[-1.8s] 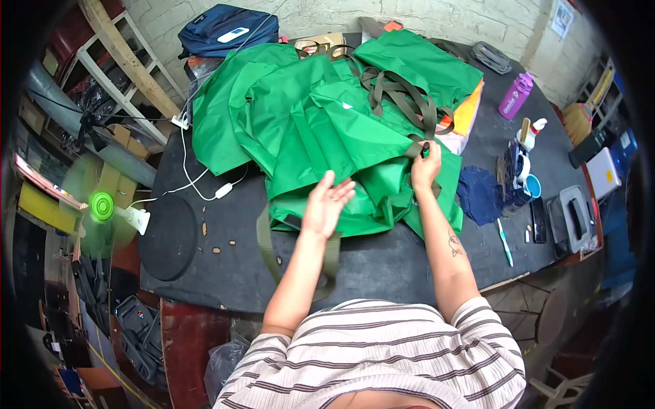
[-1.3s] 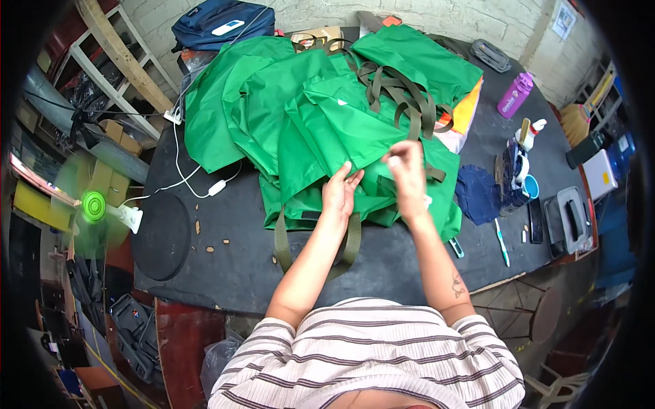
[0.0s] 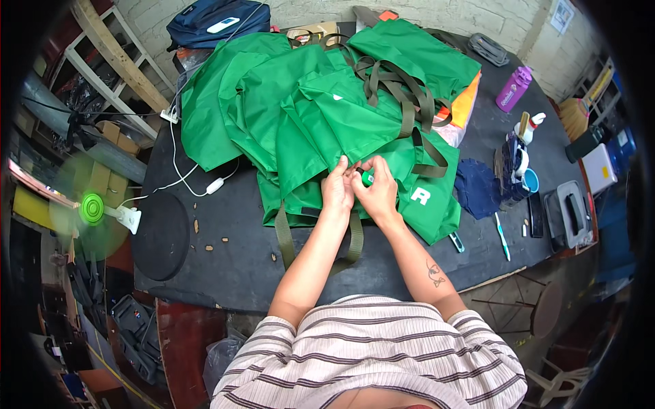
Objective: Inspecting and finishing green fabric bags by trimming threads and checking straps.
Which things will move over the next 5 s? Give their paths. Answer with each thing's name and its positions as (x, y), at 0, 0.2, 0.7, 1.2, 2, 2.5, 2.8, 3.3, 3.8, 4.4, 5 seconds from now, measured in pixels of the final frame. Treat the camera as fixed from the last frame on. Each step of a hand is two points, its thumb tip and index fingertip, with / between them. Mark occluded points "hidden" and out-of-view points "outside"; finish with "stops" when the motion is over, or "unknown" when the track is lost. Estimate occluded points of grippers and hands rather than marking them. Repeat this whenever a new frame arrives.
green tote bag with olive straps: (333, 151) (333, 152) (333, 151) (326, 151) (330, 150) (326, 148) (325, 147) (324, 175) (305, 185) (264, 211) (246, 145)
green lighter: (366, 178) (365, 176) (385, 153) (352, 183) (374, 155) (349, 183) (347, 183) (414, 205) (469, 225) stops
left hand: (343, 155)/(347, 155) (341, 156)/(345, 154) (339, 155)/(345, 153) (325, 157)/(335, 154) (318, 157)/(327, 148) (322, 157)/(327, 153) (319, 157)/(327, 154) (217, 192)/(233, 163) (228, 191)/(231, 179) (175, 281)/(168, 280) (137, 74)/(138, 88)
right hand: (356, 173)/(368, 169) (357, 172)/(368, 167) (364, 152)/(367, 159) (342, 177)/(355, 172) (353, 152)/(364, 159) (336, 179)/(348, 173) (335, 180)/(348, 174) (435, 194)/(445, 186) (430, 194)/(437, 182) (379, 184)/(378, 175) (345, 88)/(356, 94)

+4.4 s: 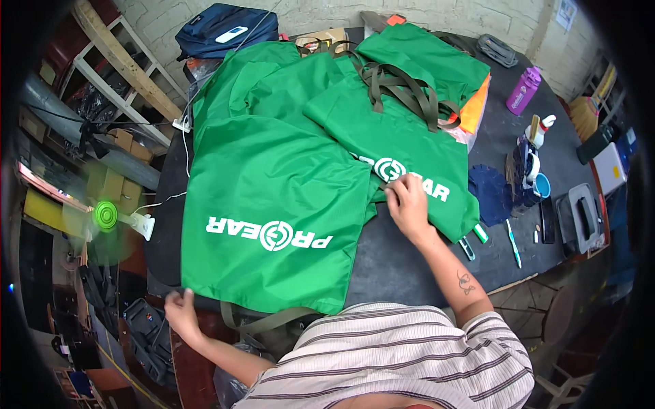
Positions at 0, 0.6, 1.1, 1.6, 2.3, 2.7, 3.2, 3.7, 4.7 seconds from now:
green tote bag with olive straps: (276, 220) (256, 158) (320, 28) (355, 93) (378, 4) (388, 142) (397, 160) (380, 159) (391, 181)
left hand: (188, 287)/(181, 286) (146, 88)/(148, 102) outside (260, 6)/(272, 1) (185, 57)/(180, 48) (304, 174)/(301, 169) (315, 194)/(308, 167) (300, 183)/(290, 172) (292, 213)/(294, 216)
right hand: (390, 193)/(389, 183) (353, 98)/(364, 104) unknown

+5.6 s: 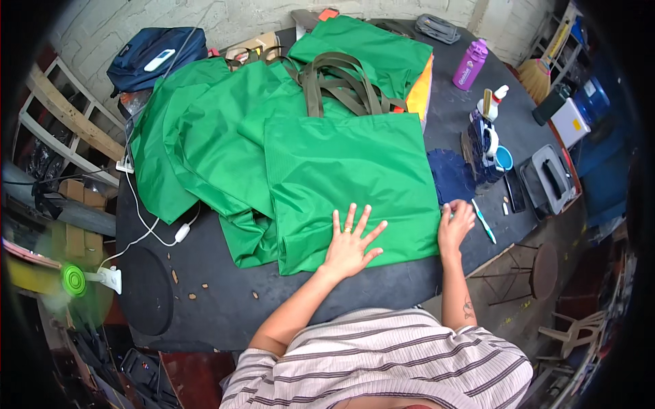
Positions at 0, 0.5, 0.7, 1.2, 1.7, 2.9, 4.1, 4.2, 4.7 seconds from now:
green tote bag with olive straps: (353, 189) (349, 190) (348, 194) (353, 196) (352, 198) (349, 193) (348, 197) (349, 199) (352, 205)
dark blue cloth: (451, 176) (451, 176) (451, 176) (451, 176) (451, 176) hidden (461, 149) (392, 143) (343, 184)
right hand: (444, 201)/(449, 202) (353, 138)/(352, 122) (354, 137)/(355, 127) (355, 139)/(358, 133) (363, 150)/(369, 147) (346, 117)/(348, 108) (456, 135)/(465, 130) (387, 162)/(383, 139) (326, 204)/(325, 183)

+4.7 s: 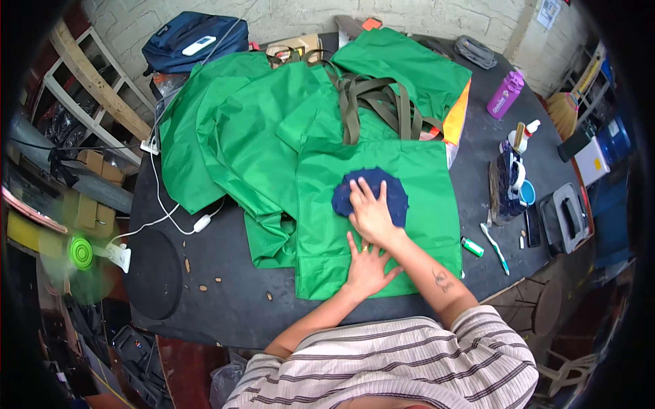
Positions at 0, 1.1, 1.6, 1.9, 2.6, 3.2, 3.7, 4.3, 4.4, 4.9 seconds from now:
green tote bag with olive straps: (377, 220) (373, 212) (615, 218) hidden outside (422, 79) stops
green tote bag with olive straps: hidden hidden (446, 254) (446, 254) (446, 254) (446, 254) (406, 259) (396, 301) (433, 343) (360, 210)
dark blue cloth: (370, 197) (483, 201) stops
left hand: (402, 267)/(395, 240) (295, 247)/(267, 217) (159, 24)/outside unknown
right hand: (352, 216)/(354, 195) (421, 282)/(409, 257) (545, 52)/(534, 34) (549, 17)/outside (469, 48)/(461, 36) (421, 169)/(428, 150) (405, 196)/(426, 174) (442, 163)/(447, 155) (476, 128)/(479, 118) (465, 110)/(480, 106)

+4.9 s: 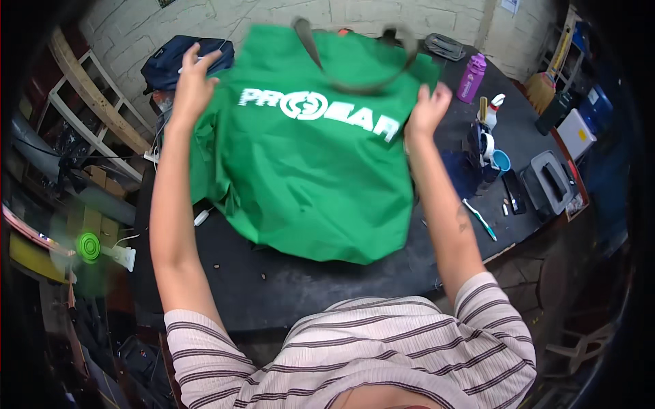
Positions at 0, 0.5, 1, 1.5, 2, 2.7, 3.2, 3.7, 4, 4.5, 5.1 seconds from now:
green tote bag with olive straps: (312, 148) (303, 171) (308, 171) (301, 177) (308, 177) (309, 170) (309, 167) (305, 170) (311, 175) (313, 175) (317, 171)
teal thread snips: (439, 231) (439, 231) (439, 231) (439, 231) (433, 227) (389, 203) (386, 204) (394, 202) (410, 208) (410, 195) (412, 193)
left hand: (213, 72)/(218, 49) (362, 188)/(362, 179) (354, 203)/(360, 184) (343, 225)/(334, 213) (371, 218)/(361, 209) (369, 207)/(364, 182) (369, 207)/(369, 181) (368, 206)/(366, 180) (370, 208)/(370, 197) (370, 208)/(384, 192) (388, 191)/(384, 194)
right hand: (418, 89)/(432, 83) (367, 209)/(372, 205) (377, 202)/(377, 194) (386, 211)/(382, 207) (435, 235)/(440, 226) (381, 209)/(390, 203) (379, 210)/(388, 205) (385, 203)/(394, 199) (393, 215)/(405, 198) (399, 198)/(399, 202) (401, 194)/(410, 191)

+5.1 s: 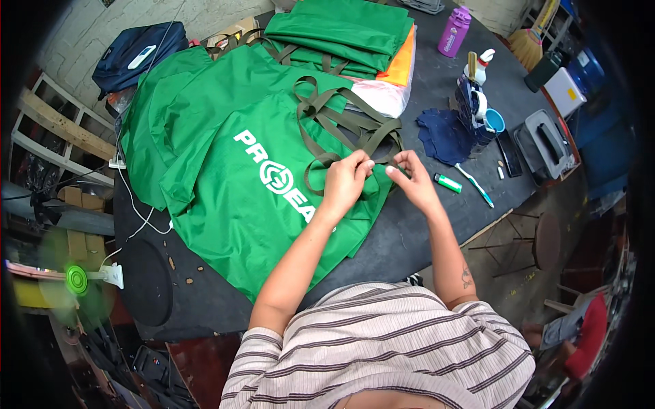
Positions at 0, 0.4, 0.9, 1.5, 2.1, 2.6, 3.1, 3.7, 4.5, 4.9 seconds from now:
green tote bag with olive straps: (271, 194) (274, 194) (274, 196) (278, 178) (290, 182) (288, 185) stops
green lighter: (447, 183) (447, 183) (447, 183) (447, 183) (442, 178) (375, 189) (372, 187) (391, 182) (406, 167) (413, 150)
teal thread snips: (401, 168) (394, 176) (407, 167) (396, 144) (436, 208) stops
left hand: (373, 164)/(368, 168) (377, 164)/(372, 164) (373, 156)/(368, 164) (369, 175)/(361, 162) (356, 150)/(379, 165) (357, 156)/(379, 172) (353, 156)/(379, 170) (361, 160)/(377, 165) (367, 165)/(376, 162) (374, 176)/(377, 170)
right hand: (388, 166)/(398, 160) (389, 176)/(393, 169) (390, 175)/(393, 160) (386, 146)/(392, 134) (440, 183)/(446, 172) (366, 189)/(377, 177) (367, 189)/(376, 176) (383, 179)/(396, 176) (397, 162)/(409, 160) (394, 145)/(408, 143)

